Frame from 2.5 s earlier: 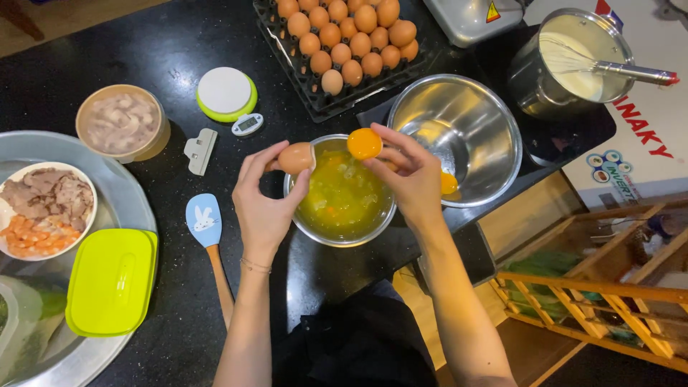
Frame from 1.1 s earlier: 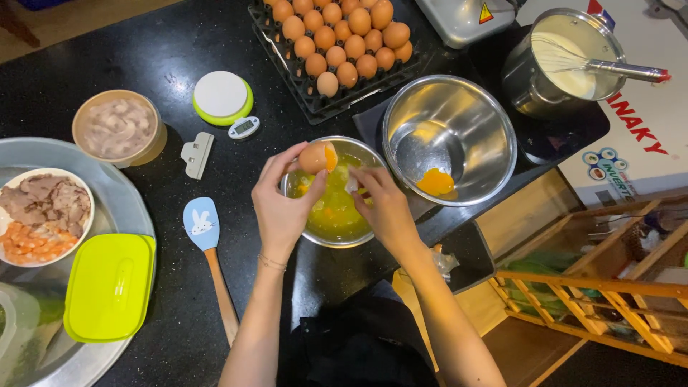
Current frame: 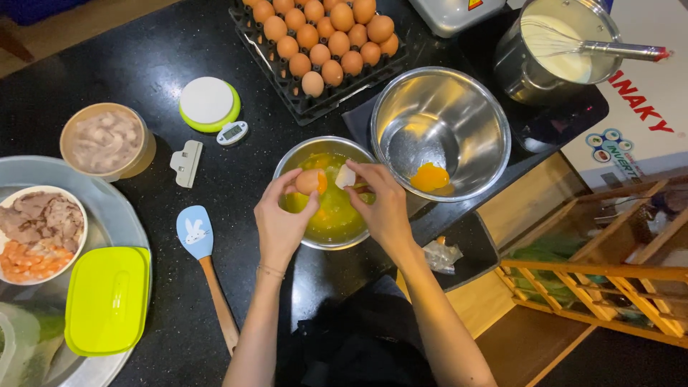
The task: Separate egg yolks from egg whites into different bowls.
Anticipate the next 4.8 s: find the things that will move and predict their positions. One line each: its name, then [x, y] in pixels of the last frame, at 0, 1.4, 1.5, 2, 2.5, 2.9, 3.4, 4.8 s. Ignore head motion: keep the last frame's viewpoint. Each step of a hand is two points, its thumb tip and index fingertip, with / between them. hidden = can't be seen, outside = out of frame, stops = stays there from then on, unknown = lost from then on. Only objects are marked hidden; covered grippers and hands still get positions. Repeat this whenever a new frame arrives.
larger brown eggshell half: [310, 182] [300, 188] [289, 190] [313, 187] [513, 177] hidden hidden hidden
smaller eggshell half: [345, 176] [377, 143] [409, 131] [441, 171] [533, 177] hidden hidden hidden
brown egg: [342, 16] [342, 16] [342, 16] [342, 16] [342, 16] [342, 16] [333, 26] [420, 248]
left hand: [315, 195]/[299, 171] [304, 206]/[297, 174] [294, 205]/[287, 176] [313, 198]/[304, 175] [505, 186]/[495, 168] [550, 225]/[531, 210] [341, 37]/[328, 8] [338, 258]/[323, 234]
right hand: [349, 190]/[349, 160] [386, 162]/[383, 126] [412, 153]/[416, 117] [445, 181]/[443, 160] [534, 193]/[550, 167] [560, 228]/[584, 210] [542, 157]/[539, 146] [410, 252]/[428, 243]

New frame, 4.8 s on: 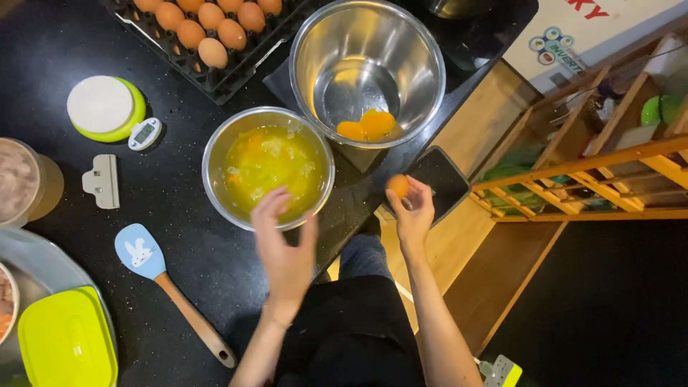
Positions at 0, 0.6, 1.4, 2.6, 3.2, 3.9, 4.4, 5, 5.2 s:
brown egg: [398, 186] [342, 184] [272, 164] [255, 142] [219, 145] [246, 147] [250, 141] [218, 135] [225, 134]
smaller eggshell half: hidden hidden hidden [281, 145] [281, 145] [273, 134] [280, 131] [265, 125] [260, 127]
left hand: [313, 215]/[289, 195] [307, 196]/[300, 163] [277, 180]/[267, 152] [261, 159]/[242, 129] [233, 155]/[207, 140] [267, 163]/[240, 135] [260, 161]/[236, 134] [240, 156]/[202, 123] [246, 155]/[208, 121]
right hand: [389, 193]/[404, 179] [359, 179]/[346, 161] [282, 179]/[280, 149] [290, 164]/[288, 129] [285, 163]/[285, 130] [283, 150]/[283, 116] [291, 146]/[276, 115] [273, 142]/[267, 106] [265, 145]/[257, 110]

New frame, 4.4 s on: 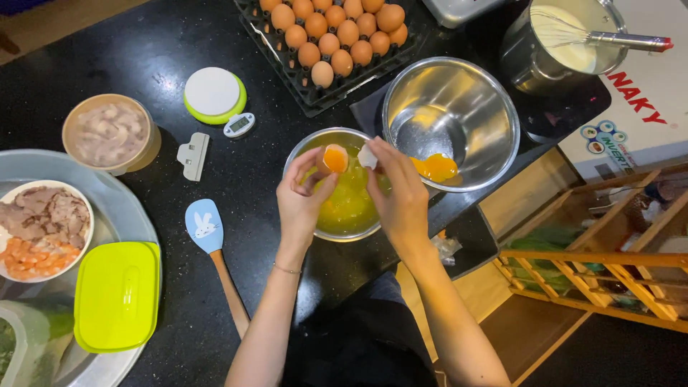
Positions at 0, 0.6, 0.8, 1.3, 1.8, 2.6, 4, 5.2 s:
brown egg: [332, 159] [317, 148] [324, 149] [321, 147] [296, 158] [324, 151] [351, 137] [334, 141]
smaller eggshell half: [368, 157] [357, 149] [351, 150] [348, 150] [364, 136] [348, 153] [375, 151] [395, 97]
left hand: [334, 178]/[320, 150] [327, 170]/[304, 135] [334, 170]/[313, 135] [333, 169]/[312, 132] [308, 176]/[285, 144] [336, 174]/[315, 138] [358, 161]/[340, 125] [337, 157]/[325, 132]
right hand: [371, 171]/[371, 143] [358, 164]/[365, 134] [350, 165]/[355, 135] [349, 168]/[359, 136] [368, 157]/[378, 121] [352, 170]/[351, 135] [374, 170]/[382, 139] [405, 118]/[401, 77]

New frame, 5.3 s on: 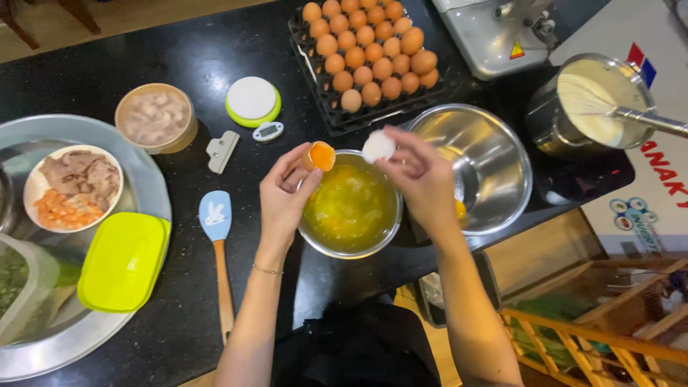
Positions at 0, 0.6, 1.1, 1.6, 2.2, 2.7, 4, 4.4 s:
brown egg: [318, 157] [318, 162] [332, 162] [335, 159] [332, 153] [340, 136] [446, 153] [481, 157]
smaller eggshell half: [378, 147] [355, 165] [356, 166] [358, 167] [355, 163] [366, 154] [483, 171] [489, 158]
left hand: [319, 172]/[311, 147] [323, 183]/[310, 147] [338, 182]/[323, 145] [343, 182]/[329, 139] [339, 178]/[322, 134] [345, 162]/[331, 115] [443, 169]/[445, 142] [471, 175]/[462, 150]
right hand: [379, 163]/[385, 129] [355, 180]/[365, 150] [354, 183]/[363, 153] [352, 183]/[364, 153] [350, 180]/[364, 149] [365, 171]/[378, 139] [485, 181]/[485, 159] [489, 172]/[503, 150]

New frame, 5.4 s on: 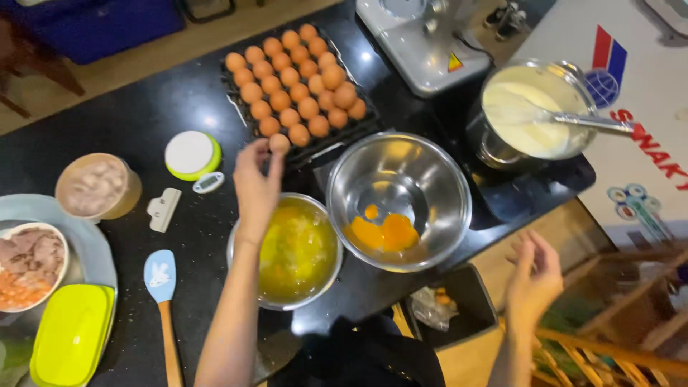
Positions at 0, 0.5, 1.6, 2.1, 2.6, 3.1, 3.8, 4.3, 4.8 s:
brown egg: [344, 96] [336, 90] [392, 299] [323, 278] [258, 249] [262, 242] [269, 237] [273, 231] [265, 223]
left hand: [280, 156]/[268, 146] [343, 107]/[337, 86] [267, 295]/[255, 275] [280, 297]/[284, 261] [245, 274]/[249, 243] [245, 263]/[244, 234] [254, 259]/[247, 230] [257, 253]/[251, 225] [247, 243]/[243, 216]
right hand: [525, 240]/[529, 232] [387, 194]/[389, 177] [378, 302]/[400, 298] [327, 284]/[319, 268] [255, 270]/[264, 240] [259, 261]/[264, 232] [266, 253]/[269, 227] [270, 248]/[272, 224] [272, 245]/[275, 220]

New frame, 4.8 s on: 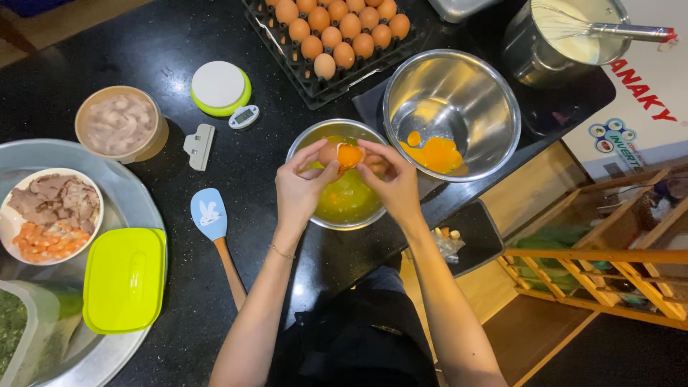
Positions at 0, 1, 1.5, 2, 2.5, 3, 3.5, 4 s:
brown egg: [335, 155] [320, 146] [332, 141] [415, 111] [419, 98] [486, 116] [509, 231] hidden
smaller eggshell half: [350, 156] [353, 146] [367, 130] [454, 111] [503, 93] [524, 96] hidden hidden
brown egg: outside outside outside outside outside outside [385, 7] [432, 59]
left hand: [336, 165]/[325, 141] [330, 161]/[309, 134] [335, 152]/[321, 128] [427, 113]/[420, 90] [430, 94]/[428, 84] [504, 109]/[499, 92] [405, 7]/outside [455, 67]/[440, 36]
right hand: [359, 167]/[361, 142] [356, 162]/[359, 133] [370, 147]/[373, 113] [455, 129]/[463, 99] [502, 106]/[510, 81] [510, 118]/[519, 80] [544, 221]/[580, 204] [518, 131]/[488, 126]

